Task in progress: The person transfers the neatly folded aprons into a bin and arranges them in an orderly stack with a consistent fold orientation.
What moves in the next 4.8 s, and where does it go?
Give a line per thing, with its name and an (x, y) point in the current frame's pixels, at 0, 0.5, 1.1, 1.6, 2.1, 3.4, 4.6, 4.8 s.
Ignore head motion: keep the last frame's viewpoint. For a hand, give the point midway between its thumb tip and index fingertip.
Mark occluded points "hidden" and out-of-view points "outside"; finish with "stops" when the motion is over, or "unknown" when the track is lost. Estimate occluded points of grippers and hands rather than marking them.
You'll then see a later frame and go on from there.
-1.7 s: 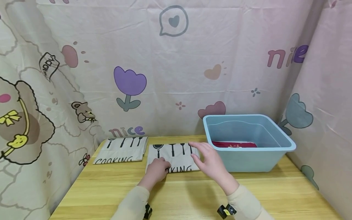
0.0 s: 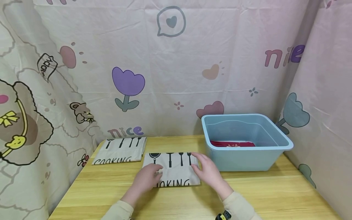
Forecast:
folded white apron with utensil print: (170, 169) (170, 169) (170, 169) (170, 170) (169, 170) (168, 168) (160, 158) (159, 155)
left hand: (158, 173) (149, 163) (140, 162) (139, 162) (139, 163) (137, 163) (125, 152) (123, 149)
right hand: (189, 161) (191, 161) (192, 163) (193, 164) (195, 165) (191, 163) (187, 151) (187, 147)

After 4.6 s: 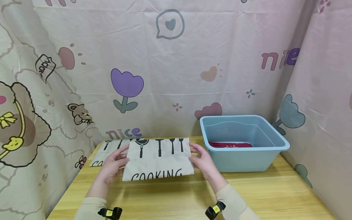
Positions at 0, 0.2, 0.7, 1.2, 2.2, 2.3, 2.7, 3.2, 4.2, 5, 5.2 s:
folded white apron with utensil print: (159, 159) (158, 156) (158, 150) (166, 140) (197, 128) (200, 127) (213, 124) (229, 125) (239, 128) (233, 143) (233, 143)
left hand: (124, 153) (122, 150) (121, 143) (126, 135) (159, 121) (163, 119) (178, 117) (195, 118) (206, 121) (208, 123) (207, 125)
right hand: (186, 151) (185, 148) (187, 142) (197, 133) (229, 122) (232, 120) (246, 117) (260, 117) (267, 121) (266, 122) (263, 122)

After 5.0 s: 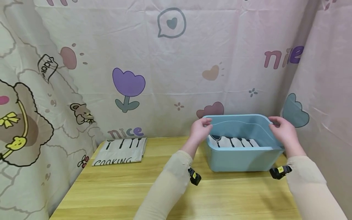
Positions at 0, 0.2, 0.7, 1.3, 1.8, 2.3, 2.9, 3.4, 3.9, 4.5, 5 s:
left hand: (209, 123) (209, 124) (206, 128) (201, 131) (196, 136) (184, 142) (163, 147) (147, 149) (135, 152) (133, 158) (137, 161)
right hand: (269, 121) (266, 121) (257, 124) (248, 127) (240, 132) (229, 136) (215, 142) (203, 144) (192, 146) (182, 154) (180, 156)

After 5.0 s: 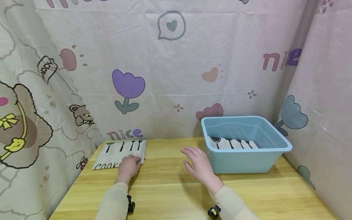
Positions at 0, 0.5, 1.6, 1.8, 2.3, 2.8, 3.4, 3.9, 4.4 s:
folded white apron with utensil print: (122, 154) (135, 160) (160, 170) stops
left hand: (136, 163) (151, 170) (175, 178) (169, 172) (150, 164) (136, 164) (130, 165) (129, 166) (132, 168)
right hand: (179, 158) (178, 158) (184, 161) (183, 161) (182, 163) (180, 165) (180, 164) (182, 165) (183, 166)

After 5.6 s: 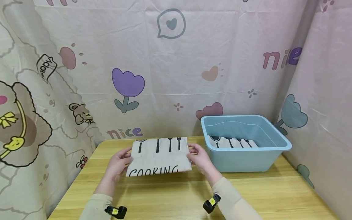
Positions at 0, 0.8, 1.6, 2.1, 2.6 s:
folded white apron with utensil print: (159, 156) (161, 146) (185, 130) (207, 123) hidden
left hand: (128, 154) (125, 142) (149, 125) (172, 117) unknown
right hand: (184, 152) (188, 140) (214, 127) (237, 118) unknown

